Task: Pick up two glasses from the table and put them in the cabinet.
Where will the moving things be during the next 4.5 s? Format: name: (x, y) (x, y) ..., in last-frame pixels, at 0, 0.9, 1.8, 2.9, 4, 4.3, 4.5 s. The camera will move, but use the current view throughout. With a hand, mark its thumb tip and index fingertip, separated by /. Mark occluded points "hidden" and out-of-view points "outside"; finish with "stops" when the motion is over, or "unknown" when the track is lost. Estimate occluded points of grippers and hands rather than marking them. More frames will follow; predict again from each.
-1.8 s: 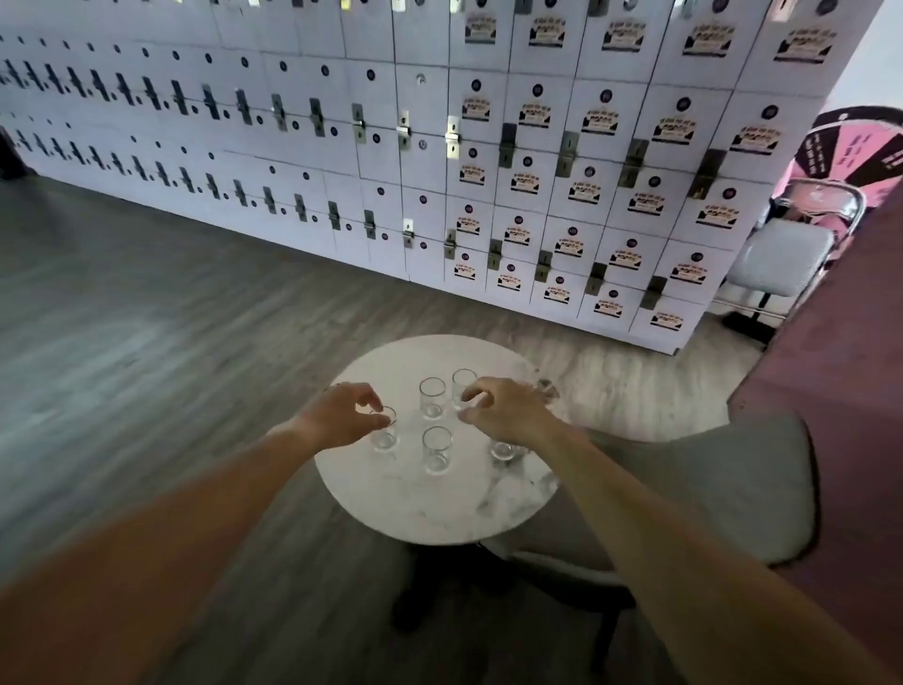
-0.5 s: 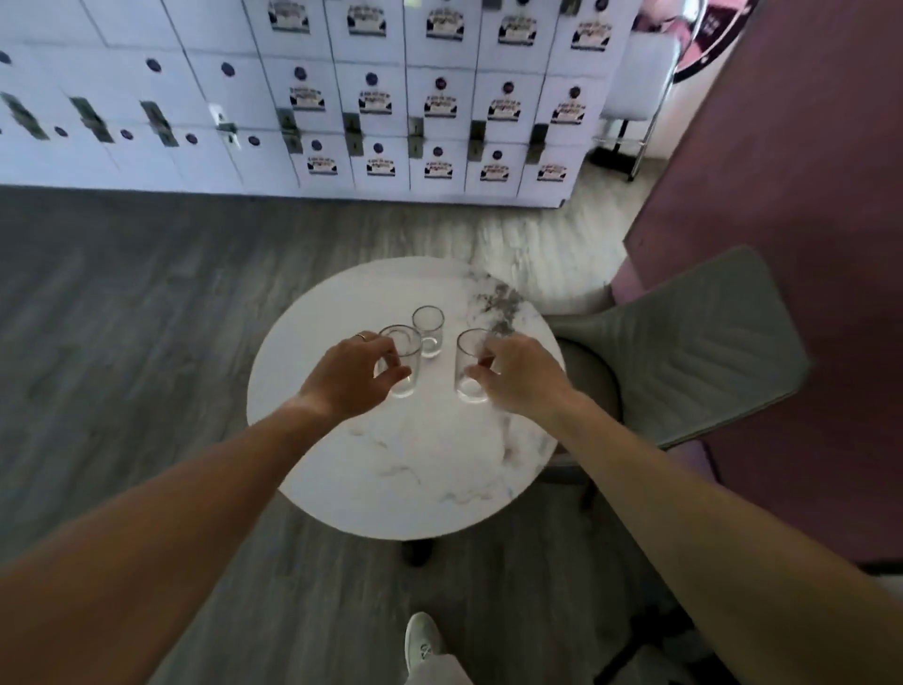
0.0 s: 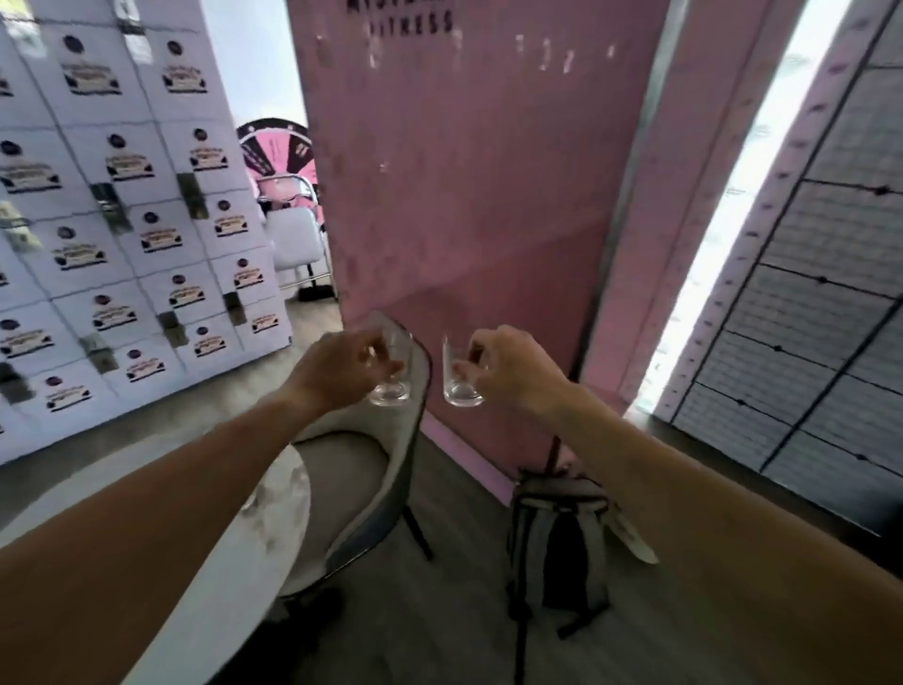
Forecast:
clear drinking glass: (389, 369) outside outside outside outside outside outside
clear drinking glass: (463, 370) outside outside outside outside outside outside
left hand: (402, 366)/(384, 366) outside outside outside outside outside outside
right hand: (459, 365)/(475, 368) outside outside outside outside outside outside

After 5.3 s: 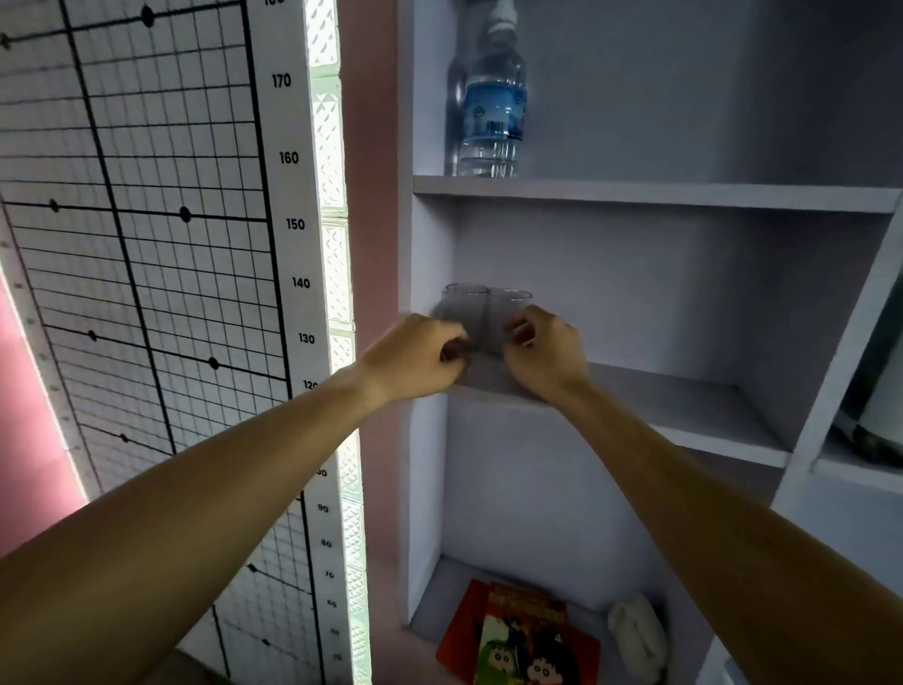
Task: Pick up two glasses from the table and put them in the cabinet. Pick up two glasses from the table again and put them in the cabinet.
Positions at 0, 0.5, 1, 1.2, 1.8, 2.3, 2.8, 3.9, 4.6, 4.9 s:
clear drinking glass: (508, 319) (474, 331) stops
left hand: (451, 363)/(452, 363) outside unknown
right hand: (501, 341)/(498, 333) (32, 439)/(42, 416) unknown

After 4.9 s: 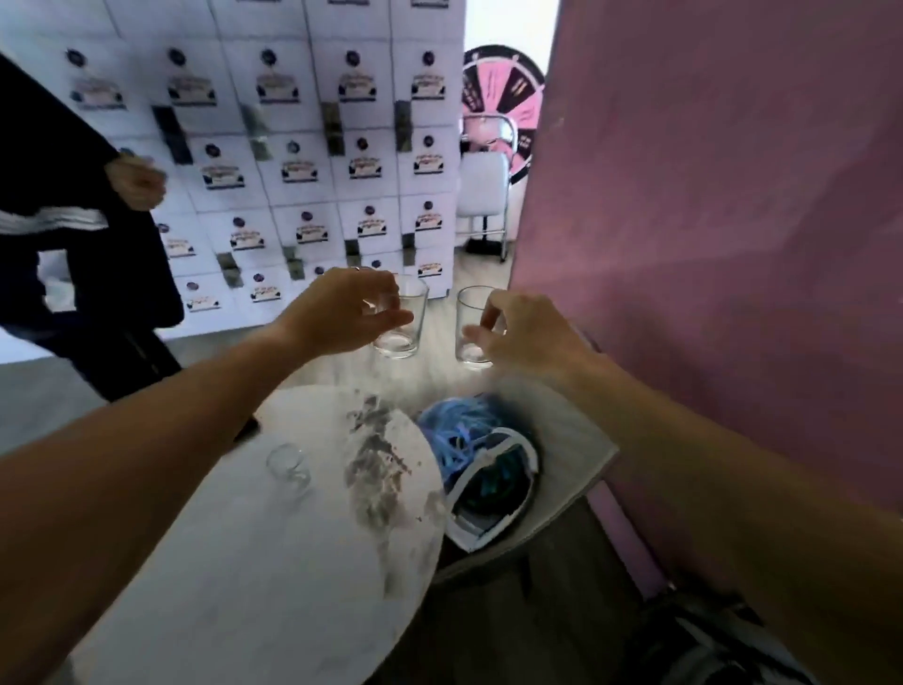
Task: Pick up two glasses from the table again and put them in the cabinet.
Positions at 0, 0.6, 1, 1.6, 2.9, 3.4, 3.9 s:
clear drinking glass: (399, 316) outside hidden hidden hidden hidden hidden
left hand: (407, 317)/(390, 307) outside unknown

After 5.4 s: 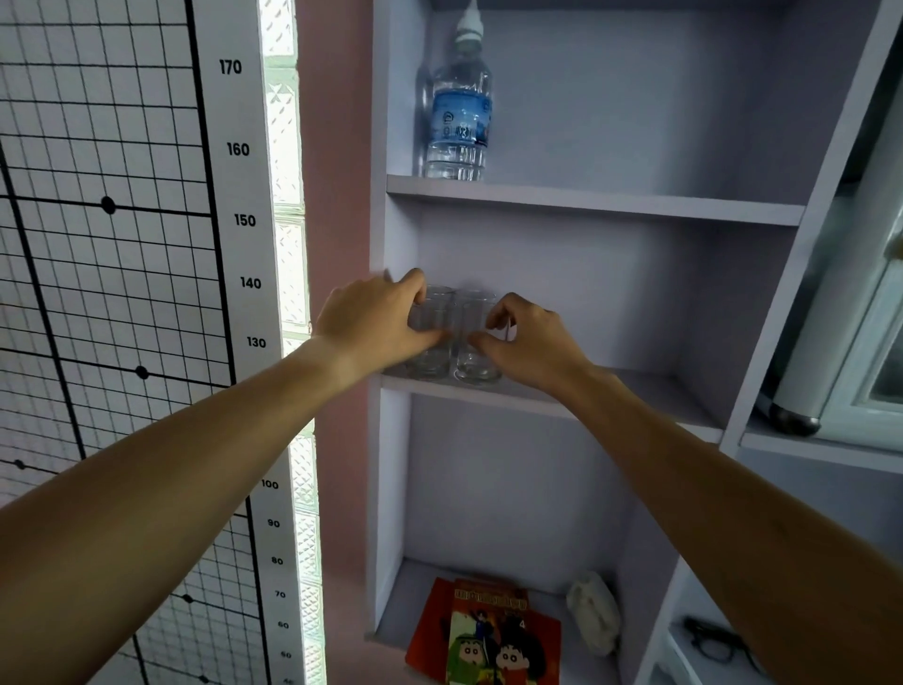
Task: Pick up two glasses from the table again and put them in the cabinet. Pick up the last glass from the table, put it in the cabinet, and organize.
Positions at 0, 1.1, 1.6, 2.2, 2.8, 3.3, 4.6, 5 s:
left hand: (448, 333)/(415, 300) (421, 324)/(409, 297) (326, 395)/(315, 384) unknown
right hand: (473, 334)/(489, 327) (464, 342)/(482, 297) (369, 382)/(375, 373) outside unknown

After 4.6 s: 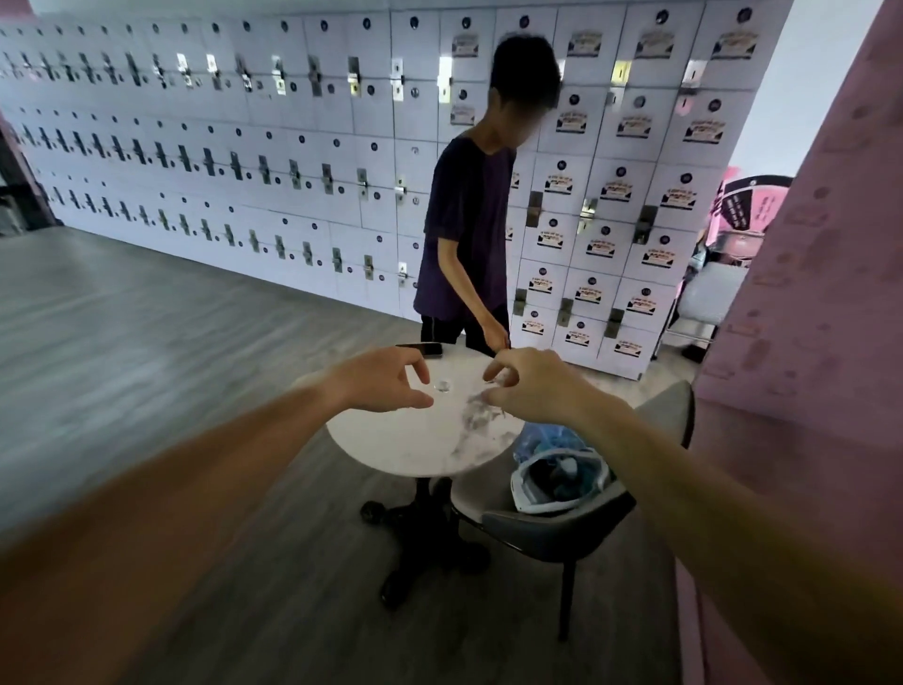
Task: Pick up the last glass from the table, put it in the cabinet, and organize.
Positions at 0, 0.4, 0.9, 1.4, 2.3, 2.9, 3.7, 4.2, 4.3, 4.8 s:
clear drinking glass: (443, 377) (443, 377) (443, 377) (444, 374) (477, 339) (629, 403) hidden hidden hidden hidden
left hand: (434, 402)/(428, 385) (438, 358)/(432, 351) (431, 369)/(428, 364) (433, 386)/(429, 379) (476, 352)/(475, 340) (624, 430)/(638, 412) unknown
right hand: (479, 394)/(482, 381) (470, 346)/(473, 342) (456, 356)/(456, 354) (445, 374)/(446, 367) (481, 328)/(481, 330) (644, 401)/(648, 402) unknown

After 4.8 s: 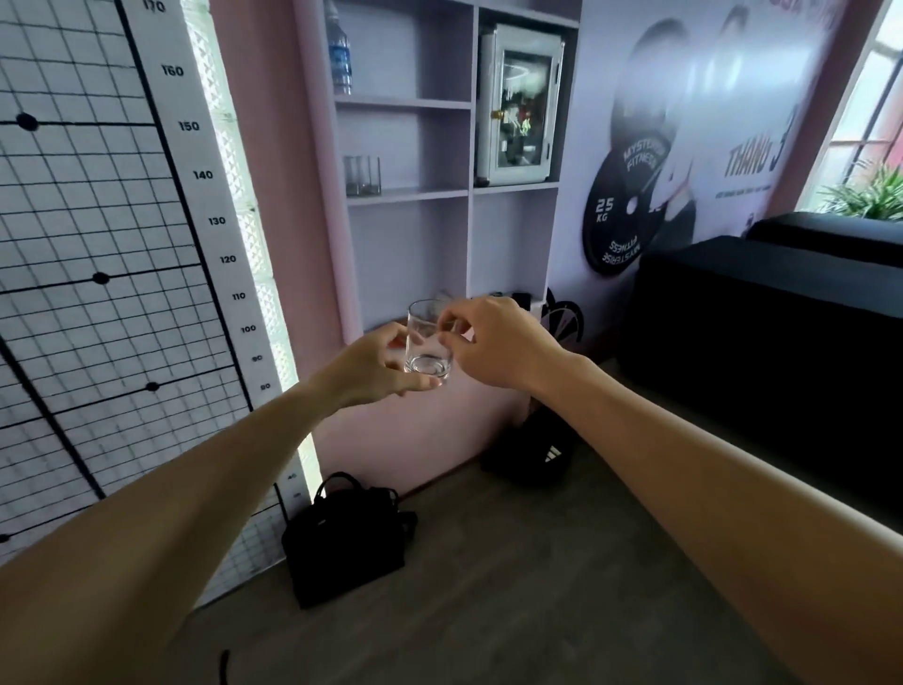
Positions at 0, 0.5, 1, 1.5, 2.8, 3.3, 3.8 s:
clear drinking glass: (429, 340) (470, 264) (453, 211) (426, 171) (406, 172) (396, 171) (394, 169)
left hand: (436, 385)/(421, 350) (475, 287)/(459, 274) (461, 227)/(447, 221) (431, 186)/(418, 181) (416, 181)/(395, 184) (400, 182)/(383, 194) (394, 184)/(386, 194)
right hand: (445, 334)/(440, 335) (480, 253)/(475, 256) (462, 205)/(458, 209) (431, 166)/(427, 165) (408, 165)/(403, 164) (397, 172)/(396, 153) (396, 176)/(392, 160)

